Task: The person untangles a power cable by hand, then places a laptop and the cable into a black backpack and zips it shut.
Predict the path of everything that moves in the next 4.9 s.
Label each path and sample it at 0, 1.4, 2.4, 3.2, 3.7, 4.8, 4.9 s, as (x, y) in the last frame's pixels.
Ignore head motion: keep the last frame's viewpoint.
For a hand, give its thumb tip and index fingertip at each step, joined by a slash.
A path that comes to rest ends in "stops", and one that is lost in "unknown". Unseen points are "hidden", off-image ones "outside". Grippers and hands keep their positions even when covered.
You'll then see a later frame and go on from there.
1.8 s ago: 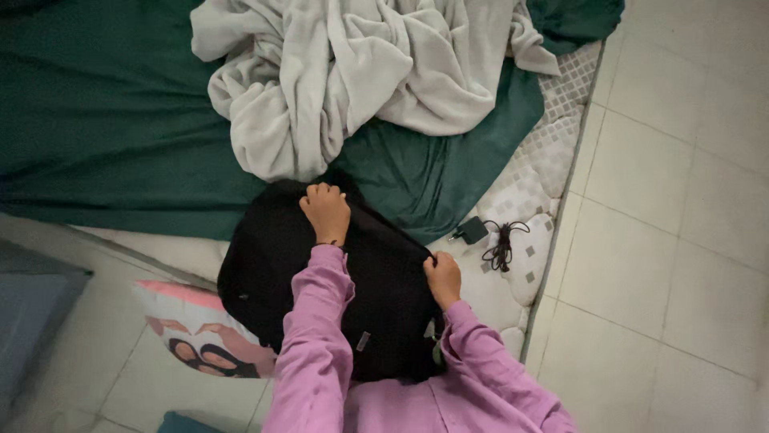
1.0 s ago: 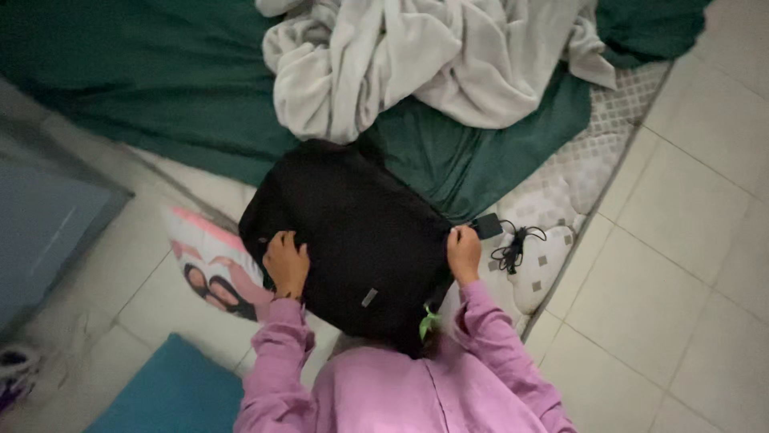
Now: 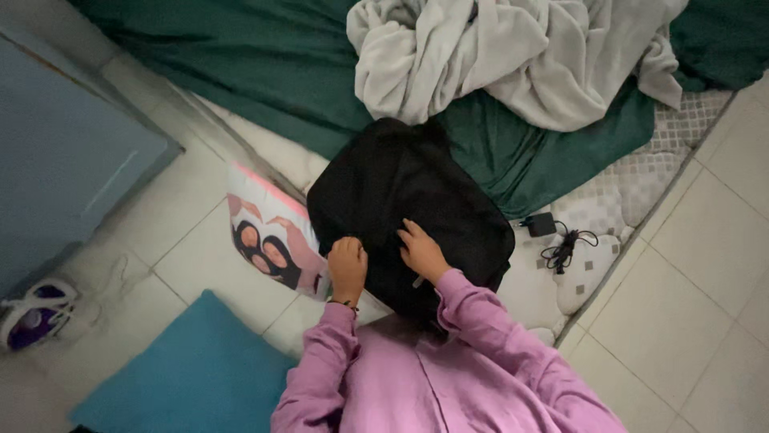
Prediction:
left hand: (362, 249)/(359, 247) (320, 208)/(315, 220) (347, 228)/(343, 225) (389, 275)/(386, 272) (372, 274)/(374, 271) (361, 240)/(361, 237) (357, 245)/(364, 229)
right hand: (404, 249)/(400, 232) (378, 278)/(386, 272) (411, 262)/(410, 250) (408, 274)/(411, 269) (384, 273)/(386, 265) (434, 232)/(439, 232) (438, 232)/(442, 232)

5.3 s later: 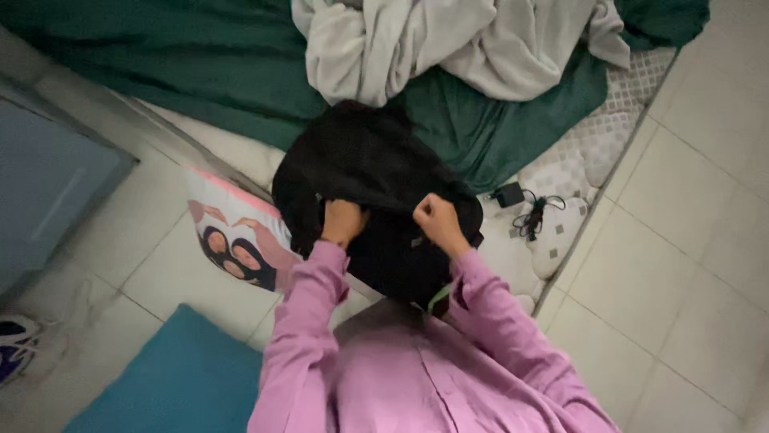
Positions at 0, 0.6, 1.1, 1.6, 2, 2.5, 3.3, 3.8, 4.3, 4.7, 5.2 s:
black power adapter with cable: (526, 208) (526, 208) (526, 208) (526, 208) (526, 208) (526, 208) (530, 216) (530, 218) (362, 257) (348, 231) (329, 248)
white paper: hidden (357, 212) (355, 213) (356, 213) (345, 212) (331, 211) (331, 211) (331, 211) (331, 211) (331, 211) hidden
left hand: (366, 211)/(362, 196) (365, 249)/(366, 224) (362, 236)/(360, 215) (371, 215)/(369, 211) (387, 217)/(391, 202) (405, 232)/(411, 207) (408, 238)/(414, 210) (372, 204)/(378, 192) (339, 210)/(344, 200) (322, 235)/(314, 221) (318, 242)/(319, 230)
right hand: (416, 211)/(420, 211) (422, 201)/(427, 205) (420, 206)/(425, 207) (421, 210)/(423, 208) (456, 205)/(456, 204) (541, 224)/(565, 224) (499, 195)/(527, 208) (526, 212)/(530, 206) (379, 285)/(356, 253) (347, 266)/(348, 225) (360, 229)/(374, 200)

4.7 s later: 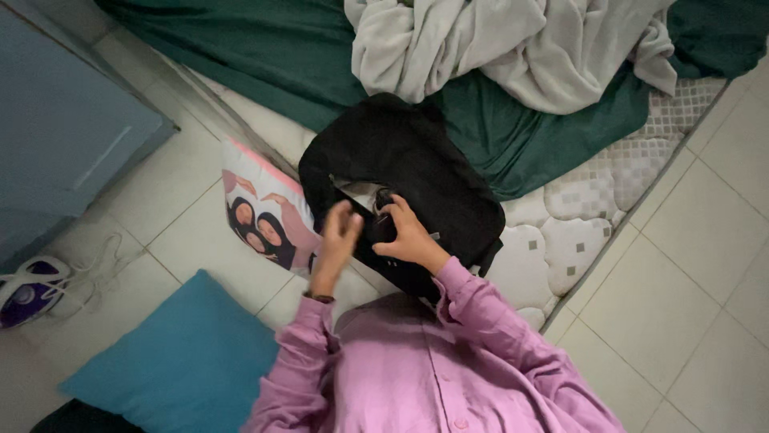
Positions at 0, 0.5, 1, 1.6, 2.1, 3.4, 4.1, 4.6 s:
black backpack: (400, 195) (402, 195) (403, 190) (405, 190) (406, 189) (405, 196) (411, 188) (416, 182)
black power adapter with cable: (381, 216) (359, 232) (369, 228) hidden hidden hidden hidden hidden
left hand: (357, 216)/(350, 203) (350, 224)/(351, 214) (366, 214)/(372, 203) (361, 204)/(353, 193) (351, 210)/(348, 204) (332, 187)/(326, 183) (319, 185)/(307, 185) (324, 178)/(322, 182)
right hand: (376, 249)/(381, 210) (391, 217)/(408, 191) (386, 226)/(388, 219) (397, 220)/(397, 211) (397, 225)/(399, 210) (382, 222)/(379, 204) (345, 195)/(344, 192) (335, 190)/(348, 185)

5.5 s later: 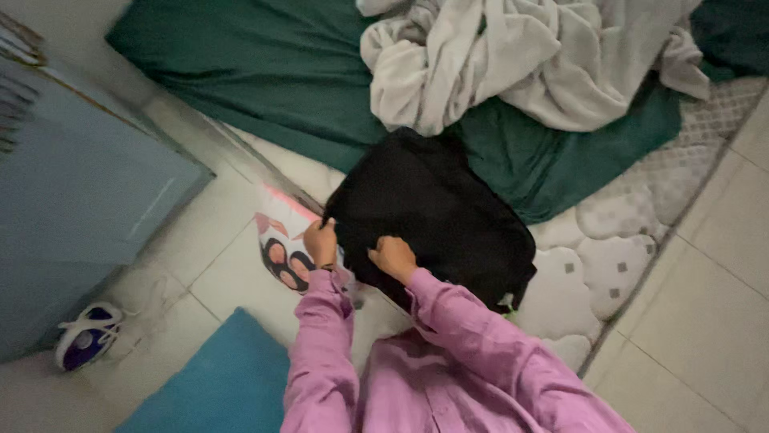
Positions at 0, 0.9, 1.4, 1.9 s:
black backpack: (429, 225) (436, 237) (427, 244) (378, 261)
left hand: (332, 219)/(326, 228) (339, 208)/(320, 203) (328, 226)/(324, 232) (250, 278)/(248, 278)
right hand: (371, 253)/(380, 253) (501, 275)/(534, 284) (490, 278)/(488, 277) (466, 238)/(464, 235)

